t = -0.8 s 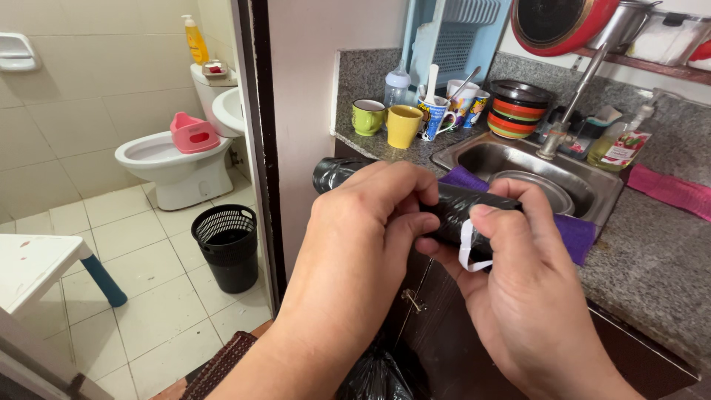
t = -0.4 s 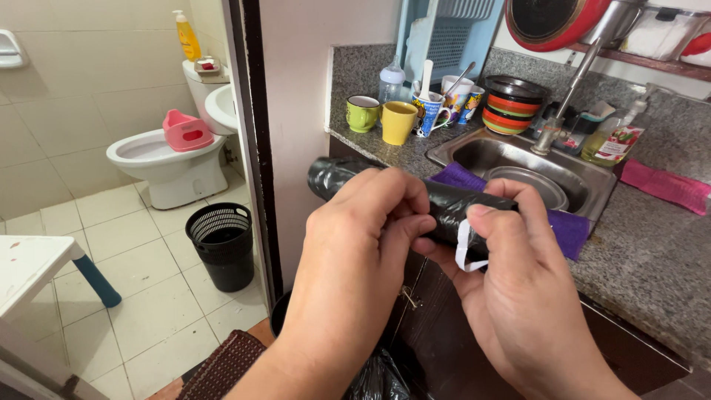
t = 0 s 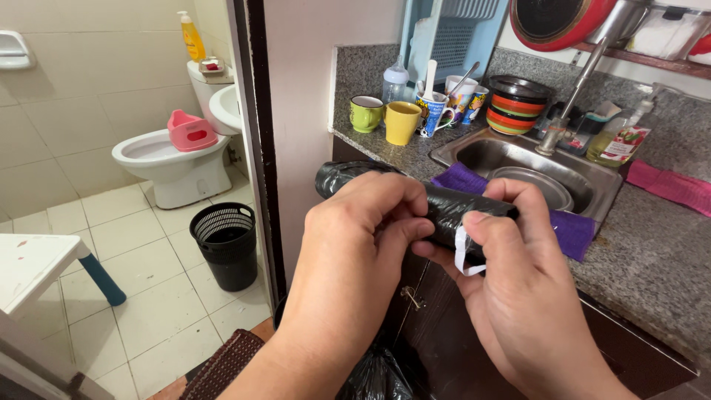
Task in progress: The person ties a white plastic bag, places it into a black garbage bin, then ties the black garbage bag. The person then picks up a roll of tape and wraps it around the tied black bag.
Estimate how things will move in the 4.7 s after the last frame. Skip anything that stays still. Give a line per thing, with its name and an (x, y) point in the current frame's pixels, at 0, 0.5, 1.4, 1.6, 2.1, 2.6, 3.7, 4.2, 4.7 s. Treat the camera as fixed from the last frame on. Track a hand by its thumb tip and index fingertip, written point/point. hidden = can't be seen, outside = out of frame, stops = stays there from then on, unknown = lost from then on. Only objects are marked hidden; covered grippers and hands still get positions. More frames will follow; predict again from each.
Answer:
roll of black garbage bags: (428, 204) (402, 188) (431, 181) (425, 204) (402, 189) (379, 179) (418, 250) (431, 299) (427, 322)
white tape strip: (461, 256) (445, 262) hidden hidden hidden hidden (447, 219) hidden hidden
left hand: (421, 223)/(415, 206) (413, 217)/(419, 196) (397, 128)/(368, 82) (410, 109)/(393, 101) (397, 132)/(399, 120) (359, 160)/(375, 168) (395, 211)/(395, 226) (417, 267)/(417, 255) (407, 269)/(416, 284)
right hand: (481, 219)/(484, 196) (478, 224)/(457, 206) (445, 258)/(485, 224) (439, 281)/(473, 249) (409, 268)/(429, 196) (454, 217)/(407, 238) (438, 194)/(432, 195) (404, 211)/(415, 203) (399, 237)/(394, 231)

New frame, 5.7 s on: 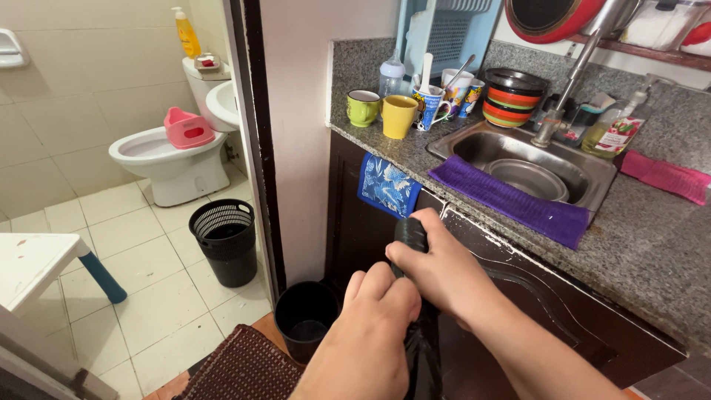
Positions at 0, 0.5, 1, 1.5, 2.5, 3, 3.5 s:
roll of black garbage bags: (422, 313) (425, 307) (428, 308) (431, 298) (424, 310) (457, 303) (431, 332)
white tape strip: hidden hidden hidden hidden hidden (484, 269) (442, 290)
left hand: (392, 331)/(411, 315) (429, 329)/(425, 294) (451, 343)/(419, 314) (423, 296)/(423, 310) (455, 323)/(454, 316) (323, 254)/(334, 263) (144, 119)/(156, 134)
right hand: (389, 247)/(406, 236) (406, 246)/(422, 236) (404, 253)/(413, 242) (411, 240)/(411, 231) (429, 236)/(421, 256) (464, 251)/(449, 247) (430, 258)/(401, 283)

